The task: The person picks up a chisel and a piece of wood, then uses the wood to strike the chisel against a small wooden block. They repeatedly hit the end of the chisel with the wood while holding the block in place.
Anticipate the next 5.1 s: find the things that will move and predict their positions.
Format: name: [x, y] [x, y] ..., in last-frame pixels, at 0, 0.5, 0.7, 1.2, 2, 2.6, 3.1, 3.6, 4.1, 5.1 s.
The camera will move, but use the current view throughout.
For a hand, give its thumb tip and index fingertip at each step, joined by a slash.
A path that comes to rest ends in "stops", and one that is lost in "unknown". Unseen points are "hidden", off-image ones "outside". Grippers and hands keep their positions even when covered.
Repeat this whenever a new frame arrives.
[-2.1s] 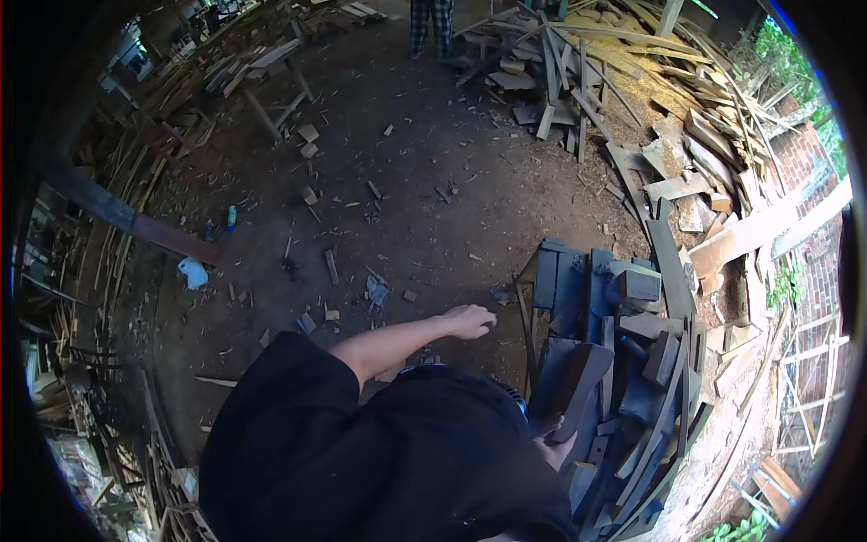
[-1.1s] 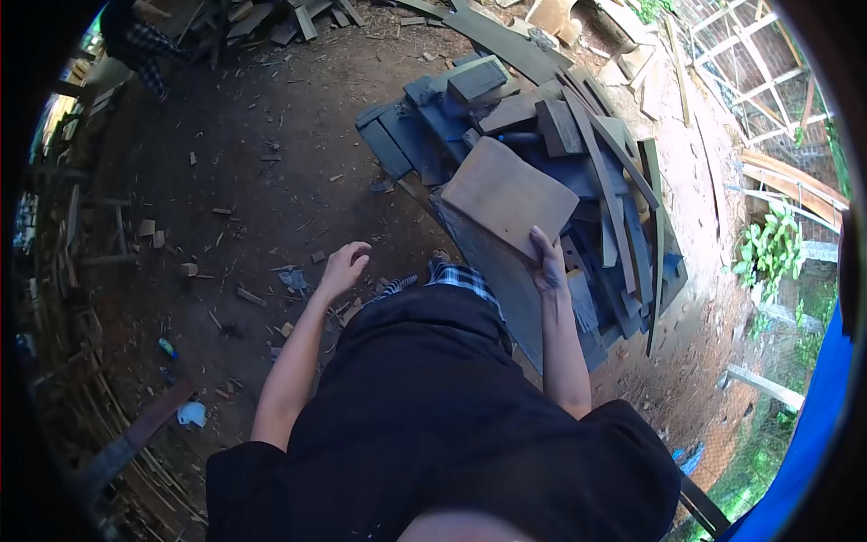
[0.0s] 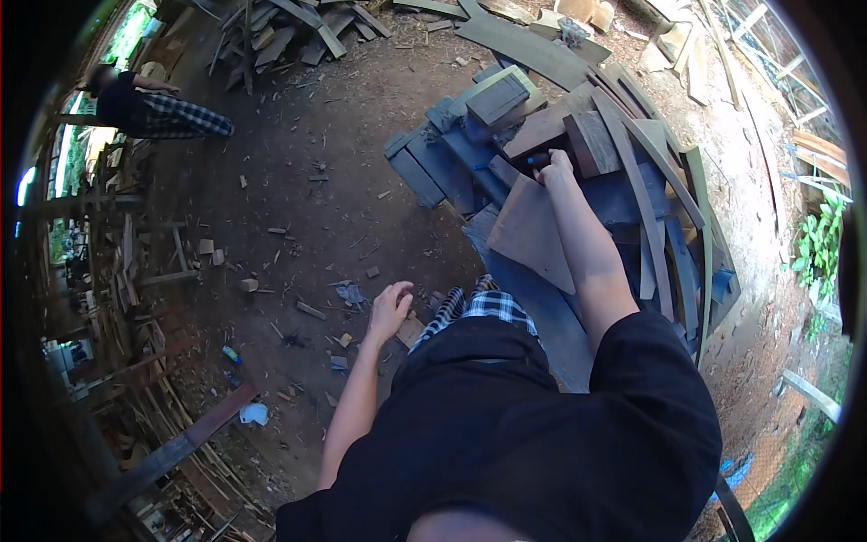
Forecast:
broad brown wooden slab: [531, 233] [531, 233] [531, 233] [547, 239] [527, 178] [534, 200] stops
wooden-handled chisel: [535, 160] [541, 155] [560, 145] [649, 322] [592, 422] [592, 488] [585, 498] [602, 488] [610, 486] [635, 477]
thick gray rectangular wood block: [616, 329] [616, 329] [616, 329] [616, 329] [616, 329] [616, 329] [617, 336] [587, 264] [580, 257] [580, 257]
small wooden block with holes: [614, 285] [614, 285] [614, 285] [614, 285] [614, 285] [614, 285] [614, 285] [614, 285] [617, 292] [612, 354]
left hand: [409, 296]/[409, 282] [436, 276]/[438, 263] [460, 261]/[461, 245] [524, 230]/[516, 223] [504, 141]/[500, 140] [520, 214]/[516, 193] [603, 338]/[640, 335] [578, 269]/[615, 265] [612, 304]/[634, 301] [587, 343]/[617, 327]
right hand: [550, 148]/[549, 151] [535, 145]/[537, 147] [569, 139]/[570, 137] [662, 335]/[662, 326] [600, 433]/[597, 426] [597, 490]/[596, 483] [587, 504]/[586, 500] [604, 494]/[603, 492] [612, 494]/[610, 493] [634, 474]/[639, 471]

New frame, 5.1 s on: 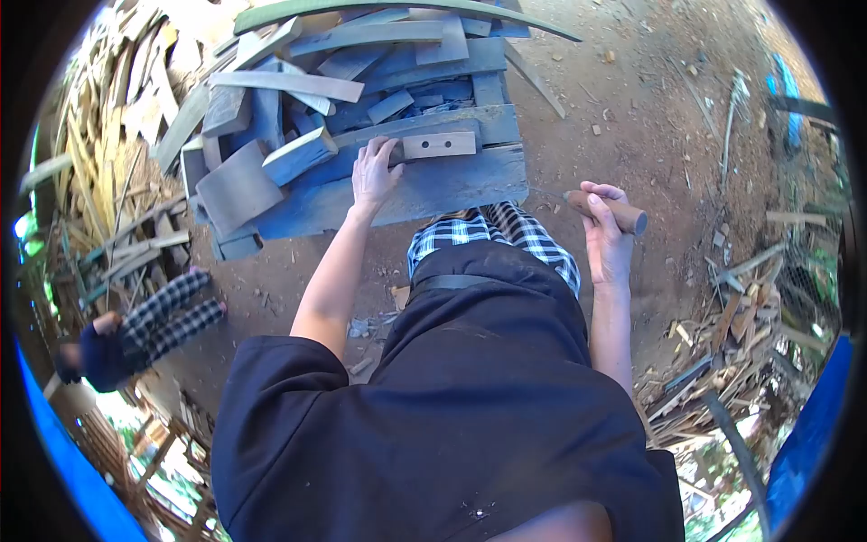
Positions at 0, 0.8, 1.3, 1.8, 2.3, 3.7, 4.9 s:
wooden-handled chisel: [585, 205] [476, 120] [493, 147] [438, 128] [367, 162] [417, 147] [386, 94]
small wooden block with holes: [435, 145] [430, 137] [432, 139] [427, 133] [419, 136] stops
long tapered wood piece: [366, 37] [366, 37] [366, 37] [366, 37] [366, 37] [414, 55] [533, 175]
left hand: [399, 173]/[394, 133] [411, 160]/[401, 137] [412, 160]/[401, 135] [424, 161]/[418, 117] [388, 162]/[373, 138] [445, 150]/[433, 108] [388, 56]/[385, 71]
right hand: [593, 200]/[601, 188] [460, 125]/[458, 111] [494, 171]/[489, 147] [422, 134]/[435, 110] [388, 59]/[382, 37] [427, 104]/[465, 40] [529, 201]/[540, 198]

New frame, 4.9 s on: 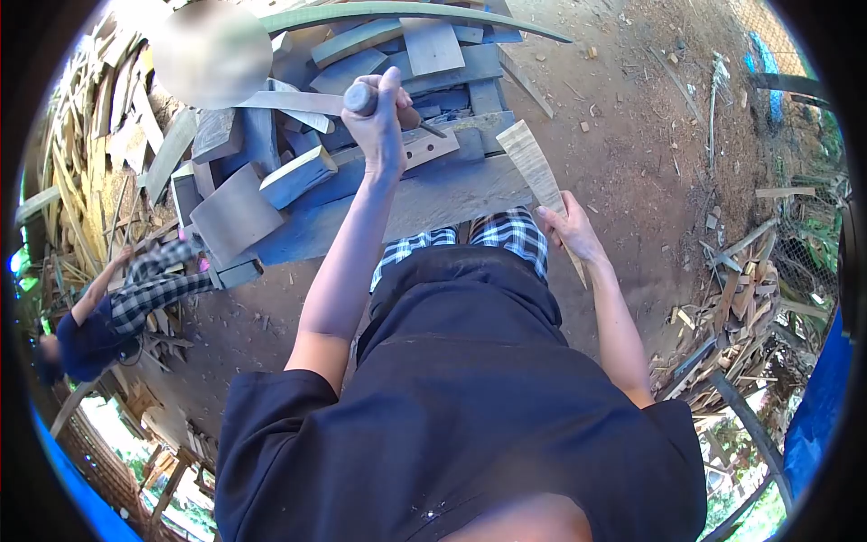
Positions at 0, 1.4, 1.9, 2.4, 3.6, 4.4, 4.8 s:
wooden-handled chisel: [396, 111] [369, 136] [376, 135] [400, 128] [385, 136] [389, 145] [393, 142]
long tapered wood piece: [539, 183] [540, 171] [532, 166] [530, 164] [519, 241] [517, 223] [513, 209]
left hand: [396, 71]/[392, 87] [334, 112]/[338, 120] [357, 109]/[351, 117] [425, 126]/[406, 111] [415, 126]/[404, 129] [424, 139]/[416, 140] [433, 138]/[423, 138]
right hand: [539, 209]/[547, 204] [538, 194]/[548, 190] [530, 192]/[543, 185] [525, 189]/[542, 181] [505, 266]/[529, 261] [505, 251]/[529, 244] [502, 238]/[524, 231]

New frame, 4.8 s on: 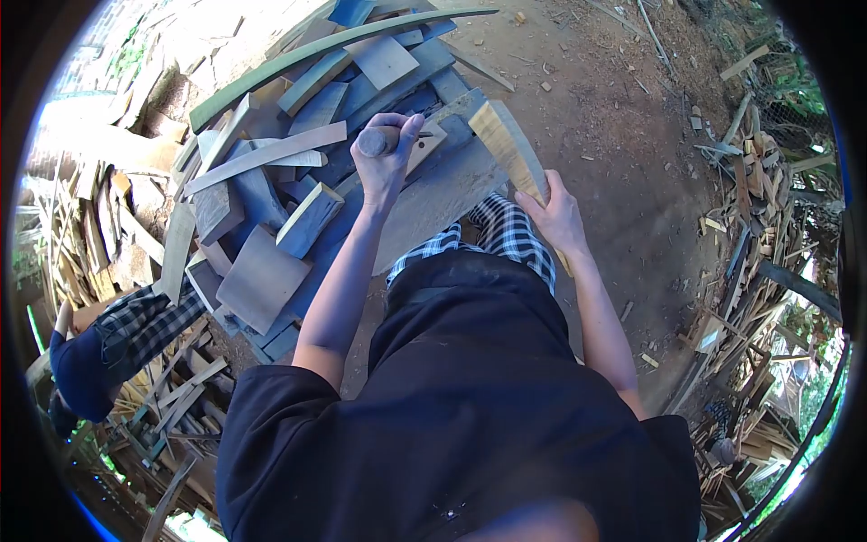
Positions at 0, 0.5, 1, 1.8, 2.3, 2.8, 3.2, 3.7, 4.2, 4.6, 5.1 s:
wooden-handled chisel: [387, 138] [419, 142] [415, 150] [381, 103] [418, 84] [424, 78] [426, 97] [416, 99] [350, 115] [458, 79] [508, 154]
long tapered wood piece: [518, 163] [409, 176] [409, 179] [573, 150] [586, 165] [526, 96] [452, 74] [448, 84] [556, 167] [578, 177] [592, 182]
left hand: [421, 120]/[412, 125] [448, 129]/[441, 131] [444, 137]/[435, 137] [368, 58]/[358, 62] [423, 37]/[422, 52] [451, 63]/[441, 76] [466, 91]/[457, 86] [457, 88]/[454, 80] [307, 85]/[320, 97] [493, 76]/[475, 70] [536, 173]/[538, 157]
right hand: [520, 193]/[537, 180] [455, 209]/[458, 156] [454, 217]/[455, 167] [565, 176]/[562, 178] [578, 188]/[577, 194] [529, 147]/[536, 133] [467, 134]/[500, 108] [472, 133]/[501, 113] [548, 194]/[556, 197] [573, 195]/[568, 203] [587, 199]/[584, 208]

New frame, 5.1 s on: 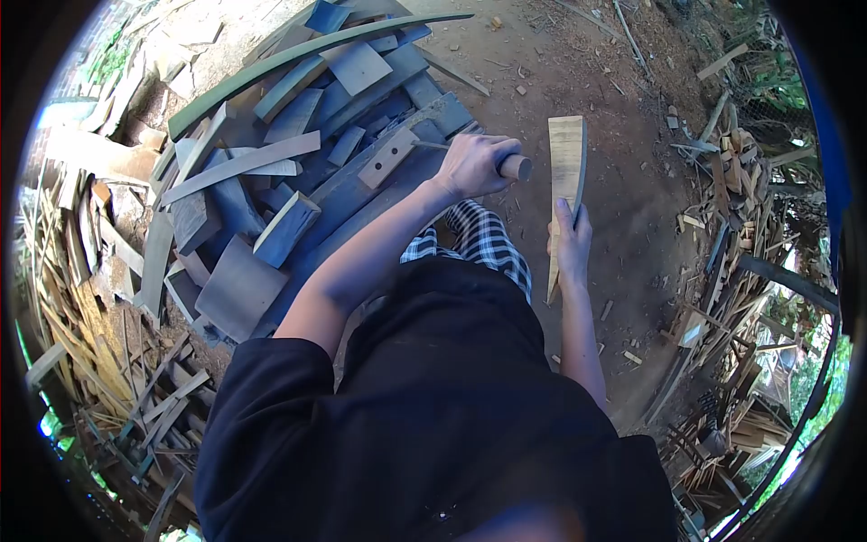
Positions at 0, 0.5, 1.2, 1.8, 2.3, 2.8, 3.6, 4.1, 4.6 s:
wooden-handled chisel: [481, 157] [470, 137] [454, 122] [453, 128] [455, 120] [369, 72] [384, 84] stops
long tapered wood piece: [566, 183] [564, 182] [566, 148] [517, 103] [503, 118] [531, 159] [527, 153] [526, 152] [508, 136]
left hand: [510, 175]/[511, 159] [508, 144]/[501, 130] [495, 111]/[479, 103] [486, 125]/[477, 115] [482, 121]/[472, 103] [395, 44]/[384, 53] [417, 72]/[399, 69] stops
right hand: [562, 200]/[559, 209] [558, 200]/[556, 210] [561, 176]/[564, 182] [502, 157]/[528, 143] [495, 165]/[516, 155] [523, 195]/[536, 195] [520, 187]/[536, 185] [520, 185]/[530, 187] [504, 173]/[521, 168]

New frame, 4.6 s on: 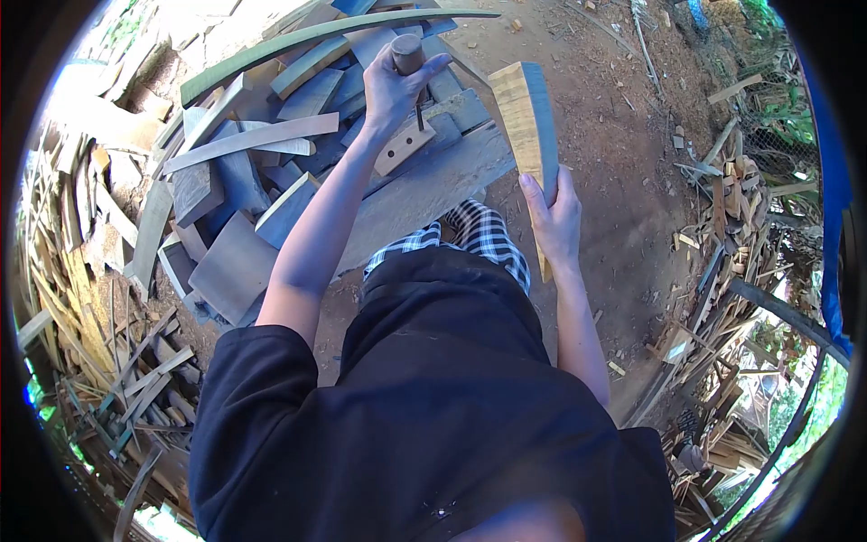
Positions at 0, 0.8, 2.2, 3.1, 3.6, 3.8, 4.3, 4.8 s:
wooden-handled chisel: [412, 73] [415, 76] [417, 83] [361, 105] [368, 109] [369, 110] [371, 123] [368, 124]
long tapered wood piece: [531, 140] [505, 70] [442, 54] [501, 121] [492, 121] [488, 116] [471, 89] [473, 111]
left hand: [448, 63]/[424, 58] [452, 67]/[430, 65] [443, 87]/[431, 72] [345, 74]/[336, 78] [361, 79]/[352, 84] [359, 79]/[354, 86] [354, 88]/[353, 101] [350, 89]/[351, 104]
right hand: [524, 175]/[540, 172] [499, 111]/[520, 100] [436, 105]/[480, 87] [500, 153]/[515, 159] [492, 156]/[509, 161] [491, 151]/[508, 155] [474, 130]/[493, 127] [477, 152]/[493, 143]

